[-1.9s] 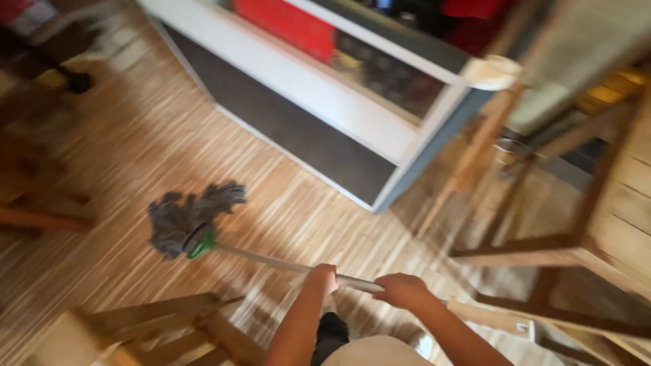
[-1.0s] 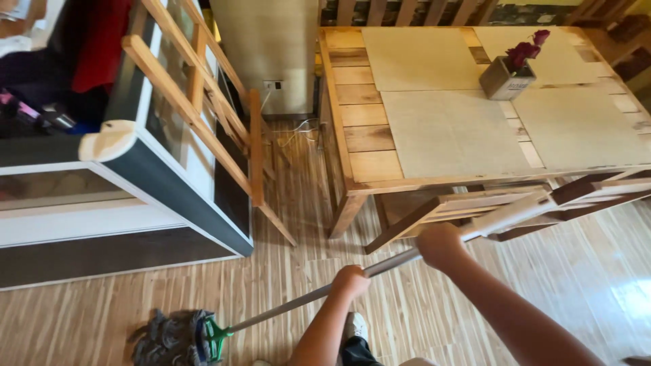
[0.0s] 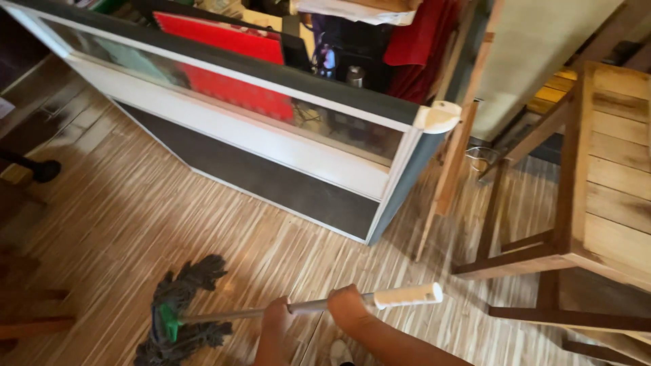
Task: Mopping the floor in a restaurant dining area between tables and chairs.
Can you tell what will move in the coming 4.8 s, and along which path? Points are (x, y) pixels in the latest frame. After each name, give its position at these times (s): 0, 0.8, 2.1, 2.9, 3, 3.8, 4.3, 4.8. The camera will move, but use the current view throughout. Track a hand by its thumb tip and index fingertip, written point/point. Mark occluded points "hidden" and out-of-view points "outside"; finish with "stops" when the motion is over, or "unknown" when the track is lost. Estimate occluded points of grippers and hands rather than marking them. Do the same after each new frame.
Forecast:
string mop with metal handle: (244, 314) (477, 358) (237, 327) (374, 352) outside (349, 328) (227, 330) (180, 285)
left hand: (297, 308)/(289, 305) outside (288, 322)/(286, 313) outside outside (440, 334)/(440, 329) (304, 303)/(300, 299) (245, 250)/(241, 250)
right hand: (337, 304)/(339, 302) outside (329, 332)/(329, 326) outside outside (515, 340)/(529, 328) (320, 309)/(334, 294) (235, 232)/(250, 216)

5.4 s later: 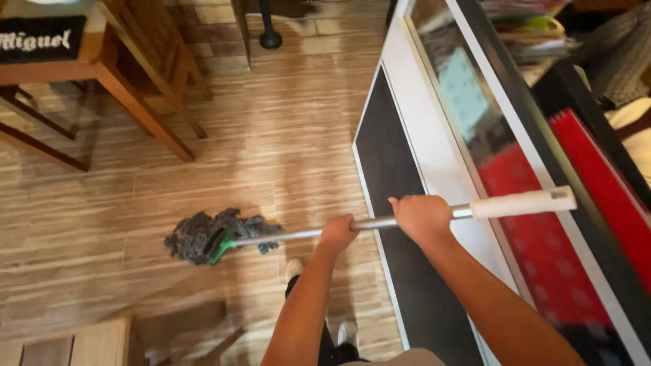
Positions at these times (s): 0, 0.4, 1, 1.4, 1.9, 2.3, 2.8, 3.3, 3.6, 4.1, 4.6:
string mop with metal handle: (295, 235) (256, 192) (187, 189) (223, 146) (254, 109) (229, 111) (162, 144) (60, 153) (75, 147) (168, 112) (240, 101)
left hand: (355, 228)/(350, 226) (319, 190)/(314, 187) (240, 193)/(238, 193) (278, 134)/(276, 134) (311, 94)/(305, 95) (280, 101)/(276, 101) (223, 140)/(220, 138) (127, 146)/(122, 147) (144, 137)/(140, 138) (225, 94)/(224, 90) (302, 82)/(298, 83)
right hand: (393, 200)/(412, 216) (340, 140)/(356, 150) (255, 173)/(270, 171) (309, 95)/(316, 94) (330, 48)/(346, 42) (296, 58)/(313, 53) (253, 107)/(255, 106) (142, 111)/(144, 111) (151, 102)/(165, 100) (252, 47)/(266, 50) (336, 45)/(351, 45)

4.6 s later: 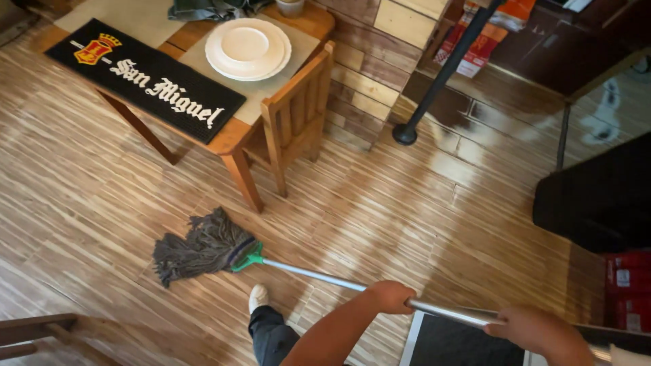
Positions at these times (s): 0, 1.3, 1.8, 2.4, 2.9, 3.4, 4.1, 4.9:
string mop with metal handle: (331, 280) (123, 188) (223, 231) (201, 232) (97, 185) (21, 153) outside outside
left hand: (412, 314)/(406, 305) (149, 226)/(148, 199) (296, 251)/(297, 243) (277, 259)/(276, 254) (181, 203)/(180, 201) (108, 175)/(109, 171) (31, 91)/(28, 90) outside
right hand: (486, 330)/(504, 335) (188, 206)/(202, 206) (336, 258)/(341, 254) (287, 264)/(290, 251) (154, 193)/(166, 186) (56, 157)/(78, 153) outside/(0, 56) outside

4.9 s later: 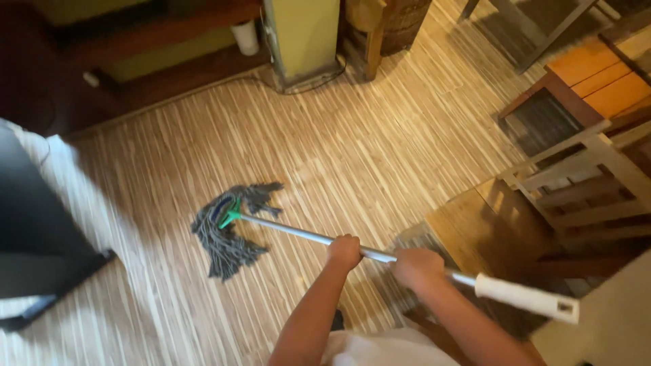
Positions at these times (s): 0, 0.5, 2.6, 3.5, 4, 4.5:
string mop with metal handle: (305, 235) (307, 179) hidden outside (384, 30) (345, 56)
left hand: (362, 252)/(355, 245) (368, 195)/(362, 193) unknown
right hand: (389, 261)/(398, 260) (398, 183)/(413, 180) unknown

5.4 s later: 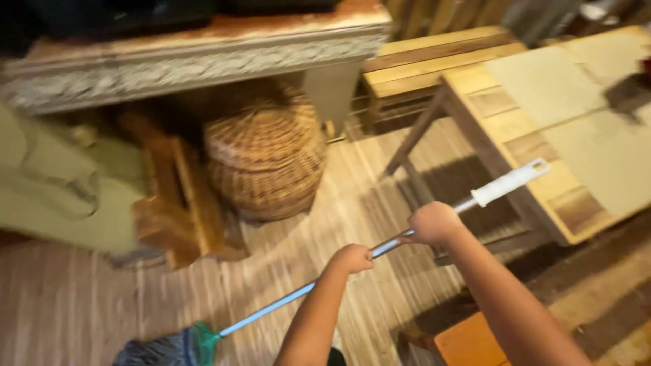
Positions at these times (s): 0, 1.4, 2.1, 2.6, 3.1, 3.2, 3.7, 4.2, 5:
string mop with metal handle: (290, 298) outside (185, 343) (314, 278) (194, 298) (153, 311) outside outside (278, 324)
left hand: (369, 266)/(367, 264) outside (262, 288)/(257, 291) (389, 275)/(389, 272) (270, 289)/(269, 286) (235, 298)/(235, 294) outside outside (348, 253)/(346, 249)
right hand: (398, 247)/(425, 235) outside/(137, 358) (273, 289)/(293, 264) (429, 269)/(457, 269) (276, 294)/(303, 286) (234, 308)/(261, 297) outside outside (346, 233)/(366, 213)

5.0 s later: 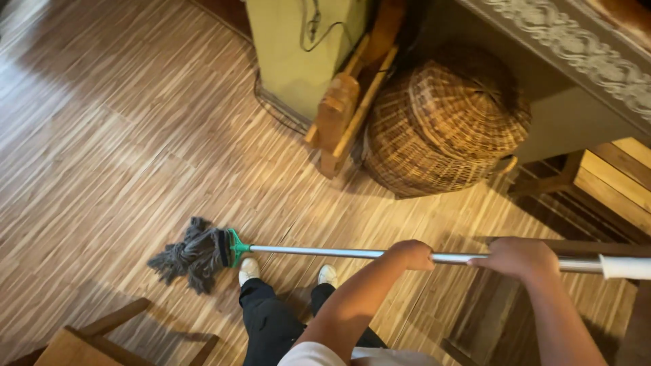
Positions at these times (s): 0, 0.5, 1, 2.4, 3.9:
string mop with metal handle: (334, 252) (192, 243) (74, 258) (264, 206) (314, 237)
left hand: (430, 268)/(428, 262) (271, 240)/(270, 239) (153, 245)/(154, 245) (351, 213)/(348, 208) (408, 266)/(408, 254)
right hand: (468, 263)/(500, 268) (278, 237)/(306, 233) (175, 249)/(181, 244) (374, 219)/(393, 212) (473, 272)/(482, 274)

